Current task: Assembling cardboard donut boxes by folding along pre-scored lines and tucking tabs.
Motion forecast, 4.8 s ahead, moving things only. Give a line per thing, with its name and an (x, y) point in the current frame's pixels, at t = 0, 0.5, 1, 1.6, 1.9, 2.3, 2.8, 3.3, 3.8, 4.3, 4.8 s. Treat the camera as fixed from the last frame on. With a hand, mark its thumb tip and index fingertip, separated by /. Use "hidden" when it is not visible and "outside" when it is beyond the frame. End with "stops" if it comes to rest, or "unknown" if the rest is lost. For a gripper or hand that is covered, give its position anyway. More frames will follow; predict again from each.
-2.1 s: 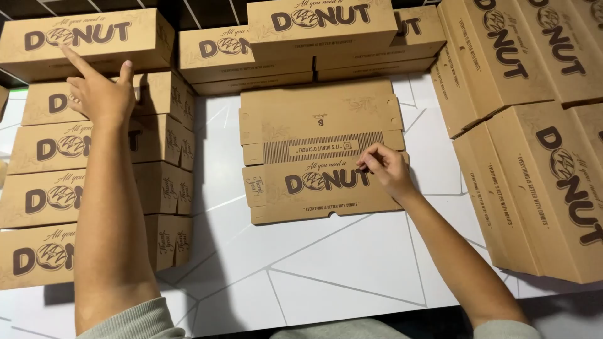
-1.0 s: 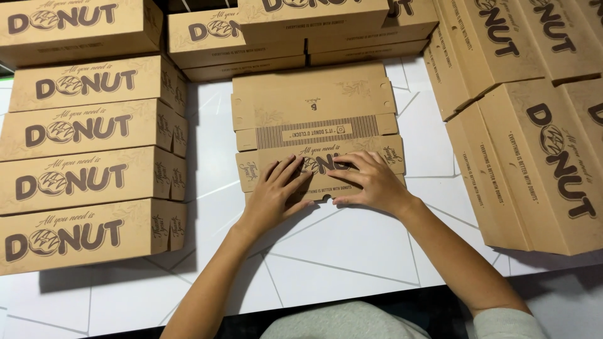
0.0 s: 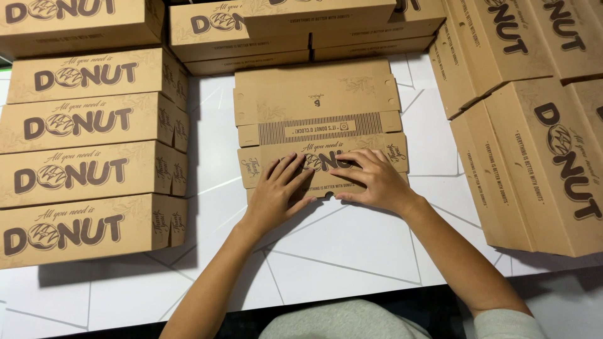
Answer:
left hand: (315, 200)/(314, 170) (314, 193)/(313, 170) (319, 199)/(314, 172) (319, 198)/(313, 172) (318, 198)/(314, 172) (317, 196)/(314, 173) (270, 185)/(274, 169) (241, 165)/(235, 166) (243, 161)/(233, 164) (241, 161)/(233, 162) (239, 174)/(239, 157)
right hand: (336, 199)/(332, 173) (335, 200)/(331, 174) (336, 199)/(332, 175) (335, 199)/(332, 174) (335, 198)/(332, 175) (337, 197)/(336, 180) (345, 180)/(346, 174) (354, 169)/(354, 166) stops

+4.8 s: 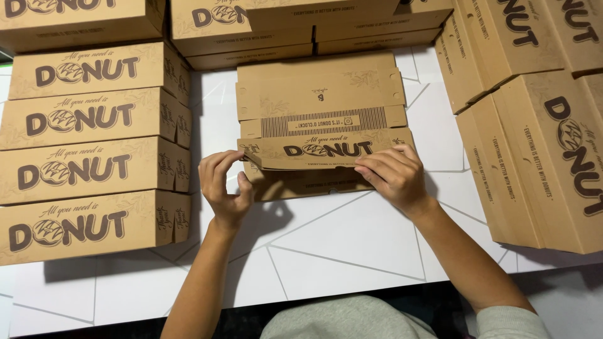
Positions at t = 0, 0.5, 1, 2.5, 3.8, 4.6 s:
brown cardboard donut box blank: (323, 122) (323, 122) (324, 122) (329, 141) (323, 127) (318, 121)
left hand: (242, 170)/(242, 154) (241, 173)/(247, 154) (244, 162)/(251, 159) (238, 95)/(239, 111) (254, 180)/(245, 186) (259, 173)/(246, 174)
right hand: (357, 166)/(357, 165) (353, 171)/(356, 167) (344, 190)/(351, 164) (406, 74)/(414, 73) (402, 162)/(416, 168) (390, 157)/(396, 156)

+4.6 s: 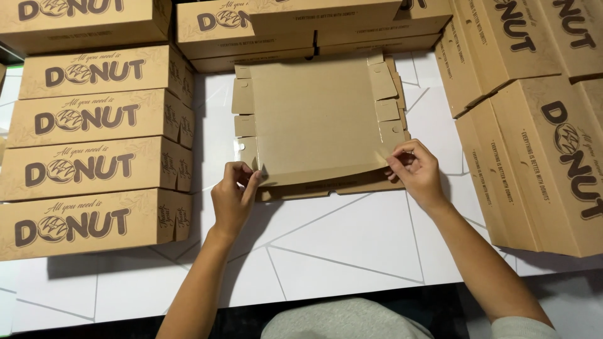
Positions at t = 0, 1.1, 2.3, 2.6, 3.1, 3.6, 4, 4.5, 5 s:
left hand: (260, 173)/(246, 174) (257, 173)/(260, 163) (291, 179)/(299, 169) (368, 165)/(384, 151) (380, 158)/(388, 142) (381, 162)/(384, 148) (380, 160)/(384, 145) (379, 160)/(386, 147) (379, 160)/(385, 155)
right hand: (388, 159)/(394, 158) (396, 152)/(387, 148) (395, 151)/(396, 151) (395, 150)/(397, 151) (410, 141)/(411, 144) (403, 145)/(397, 147) (405, 144)/(400, 150) (402, 146)/(399, 148) (391, 155)/(392, 148)

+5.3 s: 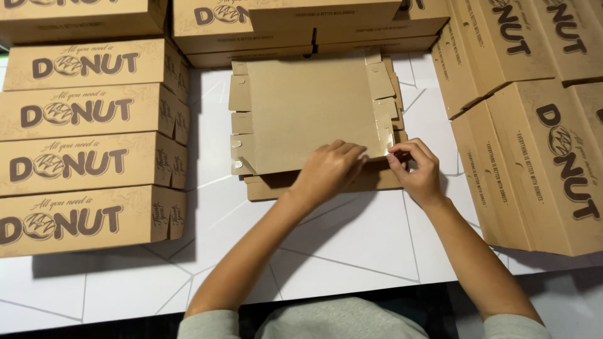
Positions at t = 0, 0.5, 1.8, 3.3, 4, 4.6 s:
left hand: (358, 161)/(363, 152) (230, 160)/(230, 164) (247, 159)/(248, 152) (256, 158)/(254, 158) (248, 158)/(240, 136) (256, 158)/(250, 131)
right hand: (388, 154)/(390, 151) (357, 162)/(357, 162) (269, 174)/(256, 161) (272, 171)/(261, 157) (362, 135)/(368, 120) (385, 144)/(391, 135)

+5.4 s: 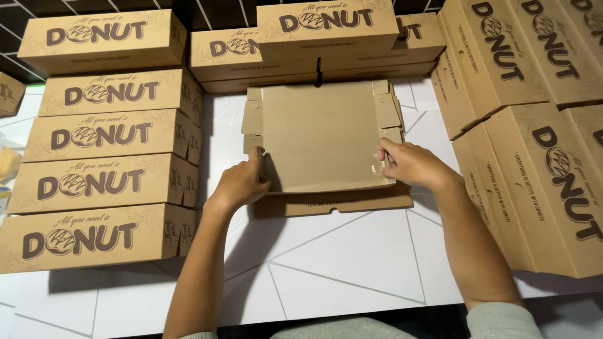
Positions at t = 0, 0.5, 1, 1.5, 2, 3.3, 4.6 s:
left hand: (269, 186)/(259, 158) (270, 165)/(249, 150) (261, 140)/(247, 154) (276, 142)/(269, 150) (258, 135)/(270, 153) (270, 131)/(259, 135) (267, 126)/(272, 138)
right hand: (390, 172)/(386, 162) (375, 159)/(387, 144) (396, 128)/(399, 129) (398, 124)/(397, 127) (381, 136)/(395, 127) (390, 113)/(385, 120) (375, 121)/(378, 132)

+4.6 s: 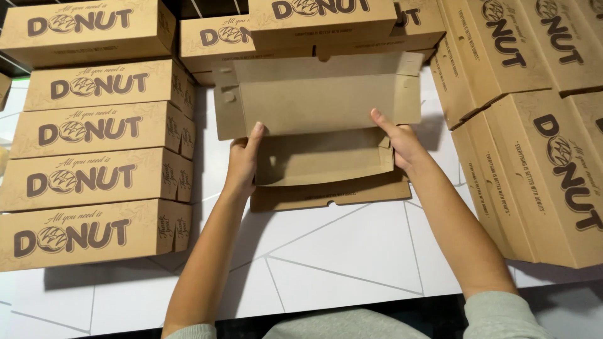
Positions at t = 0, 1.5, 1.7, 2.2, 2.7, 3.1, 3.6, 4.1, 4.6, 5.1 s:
brown cardboard donut box blank: (320, 127) (311, 117) (313, 116) (313, 120) (303, 117) (298, 112) (292, 115) stops
left hand: (261, 117)/(267, 129) (245, 120)/(255, 126) (247, 125)/(258, 125) (246, 124)/(254, 130) (237, 124)/(232, 127) (303, 133)/(311, 122) (361, 119)/(355, 123) (355, 127)/(353, 128) stops
right hand: (371, 111)/(376, 122) (375, 117)/(372, 115) (377, 118)/(373, 113) (371, 124)/(367, 120) (366, 124)/(374, 110) (355, 116)/(368, 106) (354, 127)/(359, 119) (360, 131)/(363, 123) (366, 129)/(372, 123) (364, 126)/(368, 122)

